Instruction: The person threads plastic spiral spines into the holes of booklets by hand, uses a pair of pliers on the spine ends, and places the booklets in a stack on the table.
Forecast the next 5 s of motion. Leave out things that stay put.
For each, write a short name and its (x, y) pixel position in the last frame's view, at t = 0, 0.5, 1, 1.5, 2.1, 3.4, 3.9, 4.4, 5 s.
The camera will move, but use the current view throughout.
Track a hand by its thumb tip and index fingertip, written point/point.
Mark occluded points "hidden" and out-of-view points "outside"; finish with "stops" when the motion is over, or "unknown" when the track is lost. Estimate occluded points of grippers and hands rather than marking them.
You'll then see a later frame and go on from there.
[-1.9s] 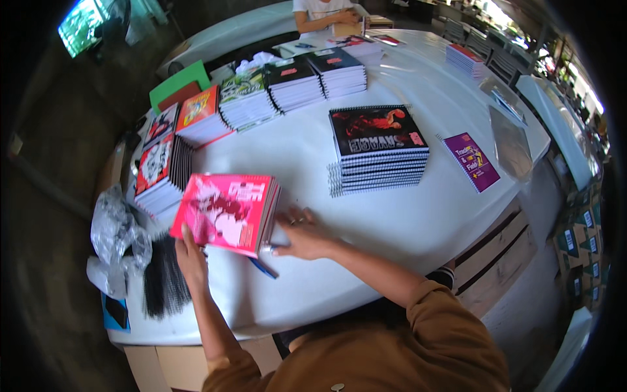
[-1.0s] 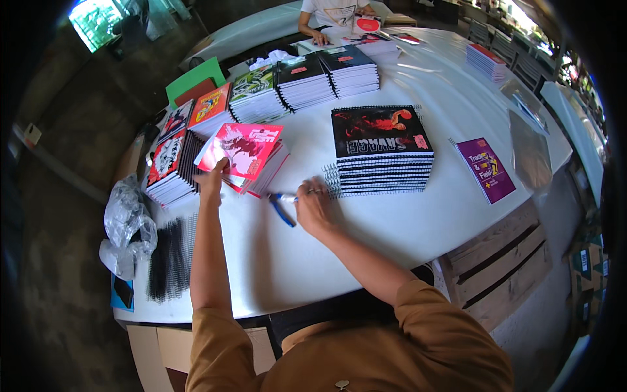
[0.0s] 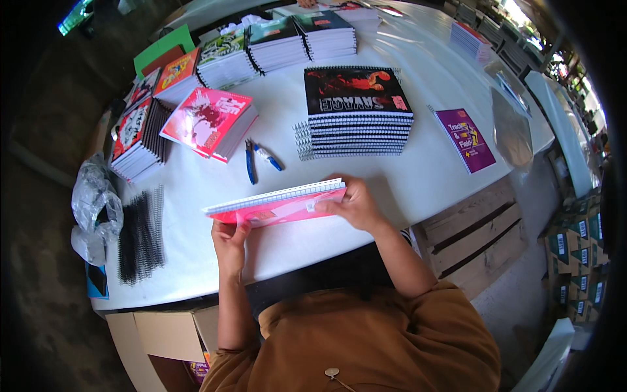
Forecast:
pink tennis booklet: (277, 205) (289, 209) (284, 218) (298, 202) (299, 197) (289, 221) (286, 243) (287, 241) (281, 236)
black spiral coil: hidden hidden hidden (165, 190) (222, 188) (210, 200) (223, 219) (223, 221) (241, 221)
bunch of black spiral coils: (150, 231) (150, 231) (165, 206) (180, 209) stops
left hand: (249, 223)/(241, 208) (182, 216)/(172, 207) (176, 200)/(173, 202) (166, 194)/(161, 197) (217, 191)/(221, 203) (268, 253)/(226, 215) (280, 258)/(233, 218) (301, 266)/(262, 223) (296, 262)/(245, 222)
right hand: (314, 206)/(311, 190) (319, 213)/(312, 195) (318, 212)/(307, 200) (327, 200)/(319, 183) (328, 196)/(320, 180) (323, 227)/(307, 212) (313, 246)/(302, 232) (313, 245)/(301, 231) (309, 243)/(296, 228)

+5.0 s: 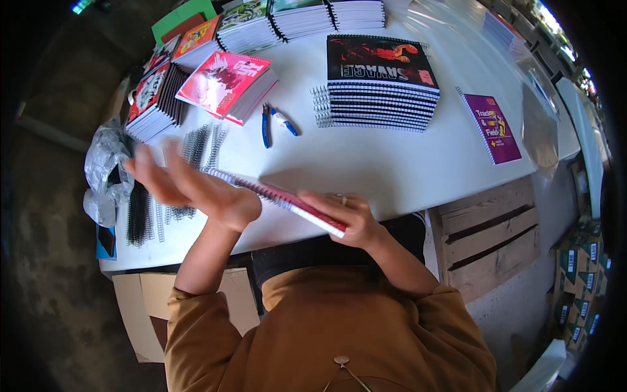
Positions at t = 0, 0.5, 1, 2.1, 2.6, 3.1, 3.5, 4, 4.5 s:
pink tennis booklet: (286, 203) (277, 182) (264, 176) (377, 58) stops
pink tennis booklet: (223, 82) (223, 82) (223, 82) (223, 82) (300, 193) (325, 176) (326, 169) (328, 174) (326, 185)
black spiral coil: (245, 184) (270, 179) (266, 166) (380, 82) stops
black spiral coil: hidden hidden hidden hidden hidden hidden (184, 158) (238, 165) (225, 179)
left hand: (300, 232)/(246, 185) (335, 237)/(322, 215) (352, 222)/(340, 163) (312, 72)/(294, 51) (244, 210)/(244, 196) (266, 182)/(267, 165) (191, 148)/(188, 150) (234, 167)/(236, 176) (235, 177)/(231, 175)
right hand: (316, 213)/(301, 195) (317, 206)/(306, 182) (316, 197)/(313, 178) (438, 108)/(443, 79) (366, 174)/(363, 145) (347, 186)/(348, 168) (357, 176)/(352, 161) (361, 180)/(357, 160) (361, 197)/(349, 182)

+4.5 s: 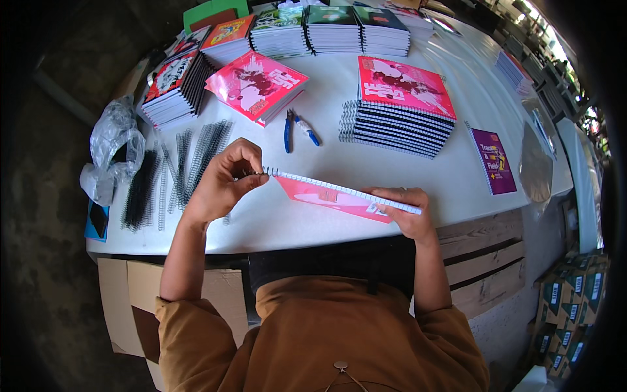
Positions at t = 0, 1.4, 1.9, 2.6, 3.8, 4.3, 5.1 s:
pink tennis booklet: (343, 196) (325, 215) (343, 218) (322, 208) (319, 188) (322, 203) (414, 85)
black spiral coil: (257, 171) (236, 175) (259, 175) (289, 182) (321, 180) (318, 190) (413, 64)
left hand: (268, 172)/(262, 169) (300, 223)/(262, 177) (315, 258)/(295, 208) (333, 252)/(308, 207) (357, 271)/(354, 214) (355, 211)/(364, 196) (412, 106)/(416, 96)
right hand: (379, 210)/(372, 194) (358, 225)/(353, 207) (354, 230)/(352, 212) (347, 227)/(345, 206) (334, 219)/(336, 190) (333, 212)/(332, 198) (447, 116)/(455, 106)

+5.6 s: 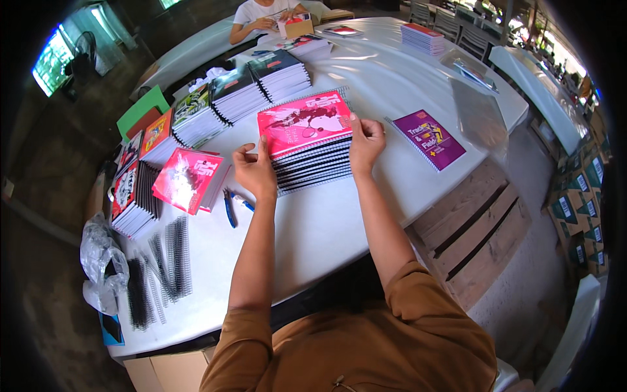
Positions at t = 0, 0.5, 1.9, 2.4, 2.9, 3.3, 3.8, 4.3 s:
pink tennis booklet: (186, 179) (183, 178) (258, 249) (268, 239) (267, 240) (268, 246) stops
black spiral coil: hidden hidden (188, 240) (206, 243) (204, 238) (196, 253) (202, 264) (196, 257)
left hand: (260, 139)/(257, 153) (203, 189)/(188, 180) (195, 243)/(183, 245) (203, 244)/(208, 252) (201, 238)/(203, 245) (210, 253)/(201, 237) (207, 255)/(215, 256) (211, 261)/(210, 245)
right hand: (352, 116)/(355, 123) (353, 133)/(364, 123) (289, 244)/(279, 231) (297, 231)/(292, 216) (300, 234)/(291, 221) (302, 238)/(291, 226) (304, 245)/(293, 234) (303, 243)/(292, 232)

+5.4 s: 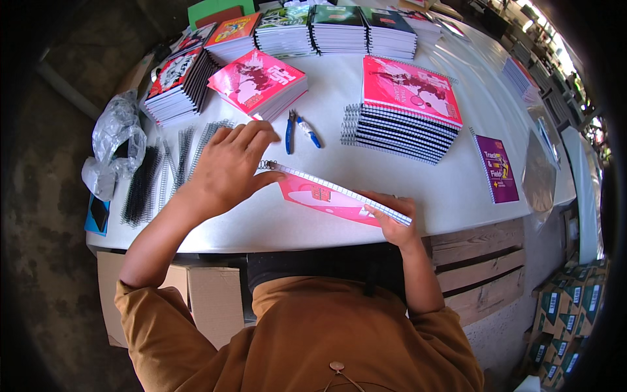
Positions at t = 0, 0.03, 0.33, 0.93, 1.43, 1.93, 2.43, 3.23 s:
pink tennis booklet: (335, 198) (335, 198) (336, 203) (324, 209) (324, 222) (329, 201) (324, 202) (312, 208)
black spiral coil: (258, 165) (258, 166) (268, 177) (243, 164) (247, 182) (262, 159) (277, 165) (291, 191)
left hand: (274, 172)/(267, 155) (272, 174)/(265, 156) (270, 184)/(270, 163) (303, 226)/(259, 168) (286, 223)/(226, 160) (328, 241)/(306, 179) (326, 254)/(315, 200) (350, 245)/(342, 222)
right hand: (369, 208)/(361, 192) (369, 208)/(361, 192) (369, 212)/(360, 195) (356, 218)/(352, 201) (344, 228)/(341, 209) (352, 219)/(351, 202) (351, 218)/(344, 198) (334, 223)/(329, 203)

